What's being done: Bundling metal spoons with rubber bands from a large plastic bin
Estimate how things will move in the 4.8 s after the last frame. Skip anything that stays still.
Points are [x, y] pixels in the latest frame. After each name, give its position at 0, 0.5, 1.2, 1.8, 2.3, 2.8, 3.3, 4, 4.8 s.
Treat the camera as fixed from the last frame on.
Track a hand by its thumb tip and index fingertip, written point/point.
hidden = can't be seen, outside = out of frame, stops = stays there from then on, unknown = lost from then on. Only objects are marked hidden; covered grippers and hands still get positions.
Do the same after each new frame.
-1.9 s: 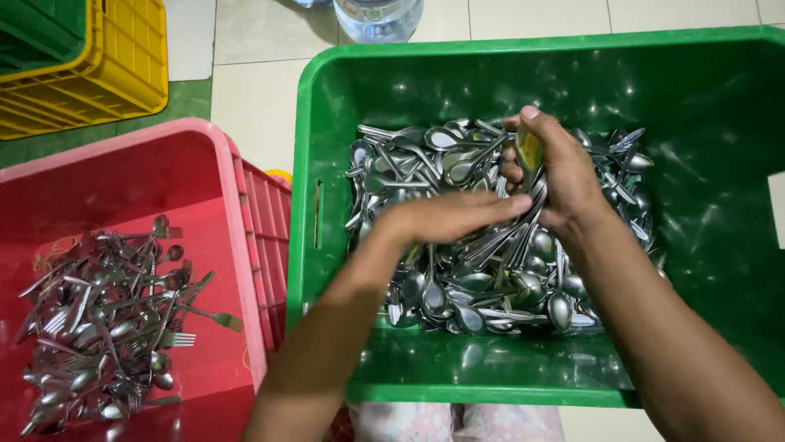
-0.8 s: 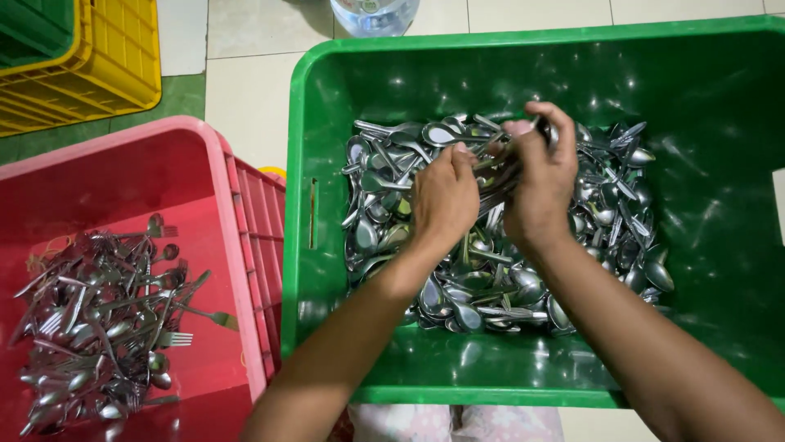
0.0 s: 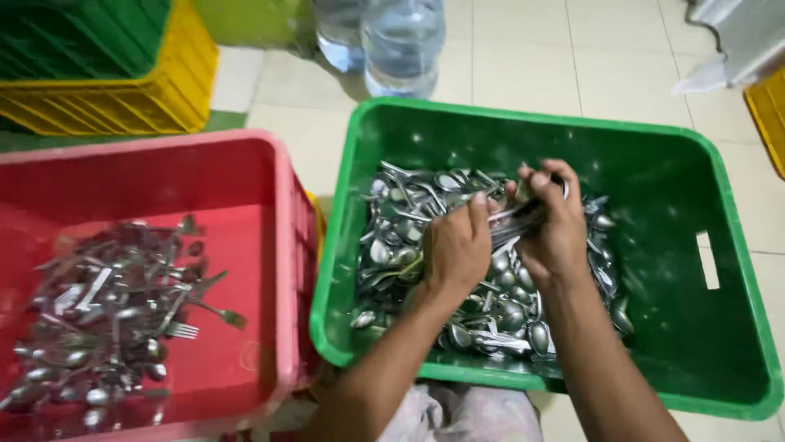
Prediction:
stacked bundle of metal spoons: [515, 217] [457, 255] [460, 269] [443, 275] [462, 284] [462, 283] [456, 293] [453, 295] [463, 297]
left hand: [481, 199]/[497, 216] [445, 267]/[445, 268] [448, 286]/[460, 298] [412, 263]/[440, 268] [473, 324]/[461, 336] [453, 296]/[451, 331] [447, 305]/[458, 313] [436, 283]/[453, 330] [437, 286]/[457, 299]
right hand: [538, 176]/[550, 162] [456, 216]/[474, 194] [455, 222]/[454, 196] [449, 230]/[455, 204] [470, 224]/[473, 211] [476, 229]/[472, 227] [445, 248]/[457, 230] [457, 241]/[457, 219] [479, 230]/[481, 222]

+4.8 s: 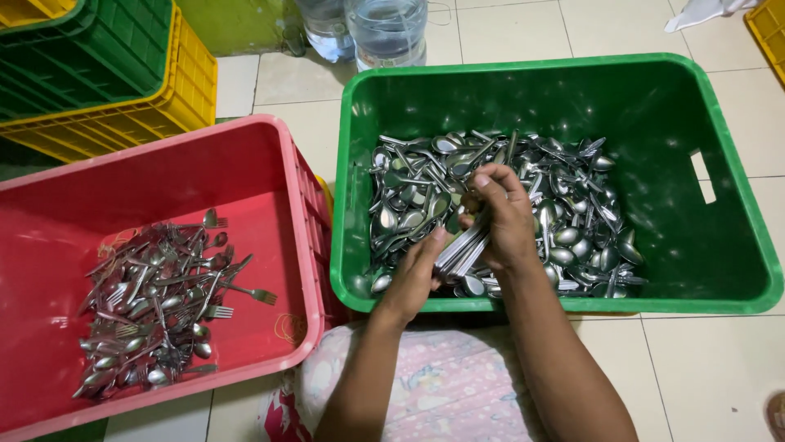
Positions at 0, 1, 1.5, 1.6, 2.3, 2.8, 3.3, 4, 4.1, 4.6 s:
stacked bundle of metal spoons: [469, 242] [474, 220] [466, 222] [459, 226] [496, 210] [449, 221] [445, 225] [452, 234] [454, 237] [460, 242]
left hand: [444, 232]/[464, 247] [444, 242]/[450, 236] [439, 250]/[444, 253] [444, 255]/[441, 264] [415, 263]/[430, 263] [419, 239]/[434, 221] [418, 235]/[426, 228] [421, 239]/[437, 237] [429, 243]/[442, 239] [467, 276]/[454, 264]
right hand: [480, 177]/[482, 172] [507, 170]/[509, 164] [495, 173]/[497, 173] [482, 177]/[487, 175] [509, 163]/[508, 172] [462, 173]/[462, 170] [456, 177]/[448, 173] [460, 181]/[464, 170] [458, 183]/[465, 172] [451, 192]/[453, 181]

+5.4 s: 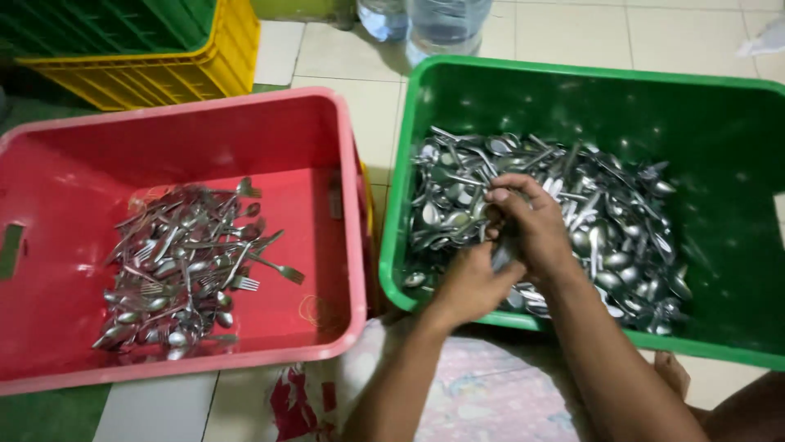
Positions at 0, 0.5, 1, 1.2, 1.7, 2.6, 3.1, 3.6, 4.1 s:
stacked bundle of metal spoons: [505, 239] [516, 235] [542, 244] [537, 242] [514, 220] [398, 193] [404, 161] [421, 152] [447, 158]
left hand: [518, 268]/[510, 277] [530, 271]/[511, 286] [527, 243]/[545, 281] [521, 244]/[537, 282] [500, 251]/[486, 273] [263, 126]/[341, 133] [340, 226]/[338, 227] [312, 302]/[308, 299] [309, 249]/[312, 247]
right hand: [496, 193]/[495, 182] [493, 213]/[500, 185] [541, 206]/[548, 187] [536, 204]/[536, 175] [526, 215]/[527, 209] [406, 210]/[401, 189] [403, 182]/[399, 166] [425, 176]/[419, 165] [452, 187]/[442, 175]

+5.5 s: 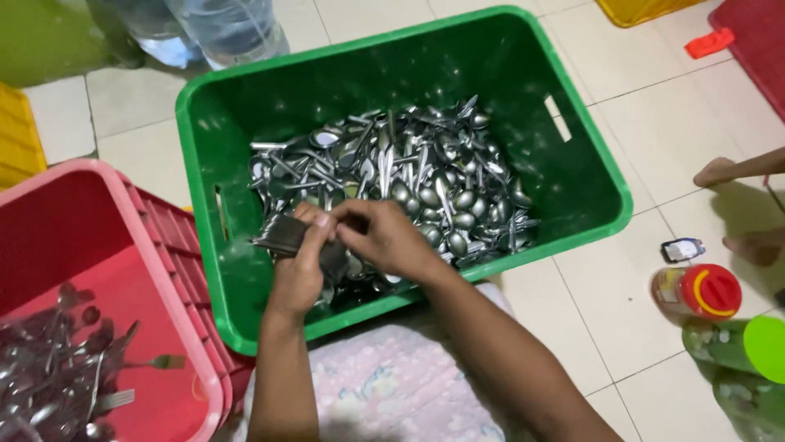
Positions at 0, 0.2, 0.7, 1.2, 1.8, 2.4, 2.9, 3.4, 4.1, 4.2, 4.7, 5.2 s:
stacked bundle of metal spoons: [300, 241] [293, 240] [298, 244] [306, 227] [307, 226] [342, 246] [342, 254] [354, 234] [256, 214] [263, 215] [330, 213] [285, 205]
pink rubber band: [334, 223] [336, 230] [341, 214] [330, 209] [351, 221] [329, 240] [338, 234] [349, 235] [312, 248] [266, 226] [346, 206] [296, 227]
left hand: [326, 218]/[330, 243] [310, 217]/[312, 241] [316, 218]/[324, 237] [334, 220]/[319, 192] [337, 223]/[344, 214] [339, 255]/[347, 262] [325, 267]/[303, 194] [358, 251]/[339, 234] [292, 227]/[276, 218] [300, 223]/[291, 218] [320, 242]/[301, 215] [289, 233]/[269, 209]
right hand: [339, 234]/[327, 223] [352, 225]/[354, 232] [356, 206]/[356, 201] [342, 226]/[337, 223] [372, 217]/[369, 235] [308, 269]/[306, 247] [337, 249]/[341, 249] [347, 235]/[340, 224] [401, 300]/[400, 314] [418, 269]/[414, 279] [331, 240]/[334, 157] [362, 273]/[339, 279]

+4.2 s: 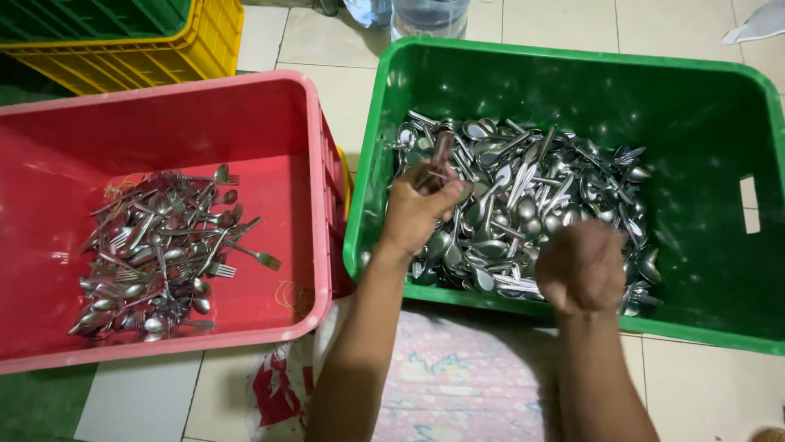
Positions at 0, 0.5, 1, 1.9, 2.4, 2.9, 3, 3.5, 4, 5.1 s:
stacked bundle of metal spoons: [434, 166] [483, 191] [449, 166] [452, 164] [495, 214] [456, 175] [450, 172] [455, 172] [476, 199] [243, 204]
pink rubber band: [444, 176] [528, 187] [459, 188] [476, 170] [498, 213] [456, 183] [452, 180] [452, 169] [495, 200] hidden
left hand: [463, 186]/[455, 179] [460, 212]/[457, 181] [441, 192]/[432, 164] [445, 183]/[431, 157] [466, 224]/[473, 192] [467, 198]/[458, 178] [462, 196]/[457, 178] [460, 177]/[433, 154] [459, 189]/[468, 179] [273, 186]/[228, 162]
right hand: [581, 273]/[580, 279] [506, 211]/[533, 139] [500, 255]/[475, 251] [478, 189]/[495, 136] [511, 207]/[496, 200] [468, 251]/[449, 246] [475, 256]/[454, 246] [502, 187]/[489, 147] [497, 198]/[501, 188] [425, 327]/[401, 289]

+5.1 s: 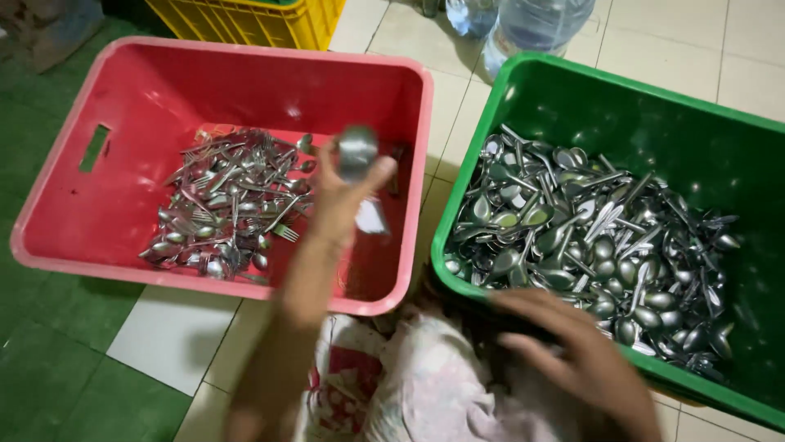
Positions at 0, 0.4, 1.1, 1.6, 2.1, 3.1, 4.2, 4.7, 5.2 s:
stacked bundle of metal spoons: [362, 178] [347, 169] [377, 158] [392, 162] [392, 162] [392, 162] hidden hidden hidden
small bunch of metal spoons: hidden hidden hidden hidden hidden [547, 251] [618, 158] [662, 176] [654, 181]
single metal spoon: hidden hidden hidden hidden hidden hidden [512, 196] [595, 179] [610, 178]
left hand: [387, 168]/[345, 137] [355, 164]/[346, 169] [379, 163]/[374, 161] [339, 197]/[327, 212] [361, 237]/[357, 237] [540, 203]/[541, 195] [509, 223]/[503, 218] [579, 185]/[573, 187] [592, 188]/[591, 194]
right hand: [506, 343]/[487, 299] [687, 381]/[695, 358] [685, 380]/[690, 362] [693, 351]/[694, 346] [666, 354]/[663, 368] [550, 266]/[550, 270] [630, 174]/[622, 168] [674, 187]/[661, 158] [633, 174]/[633, 166]

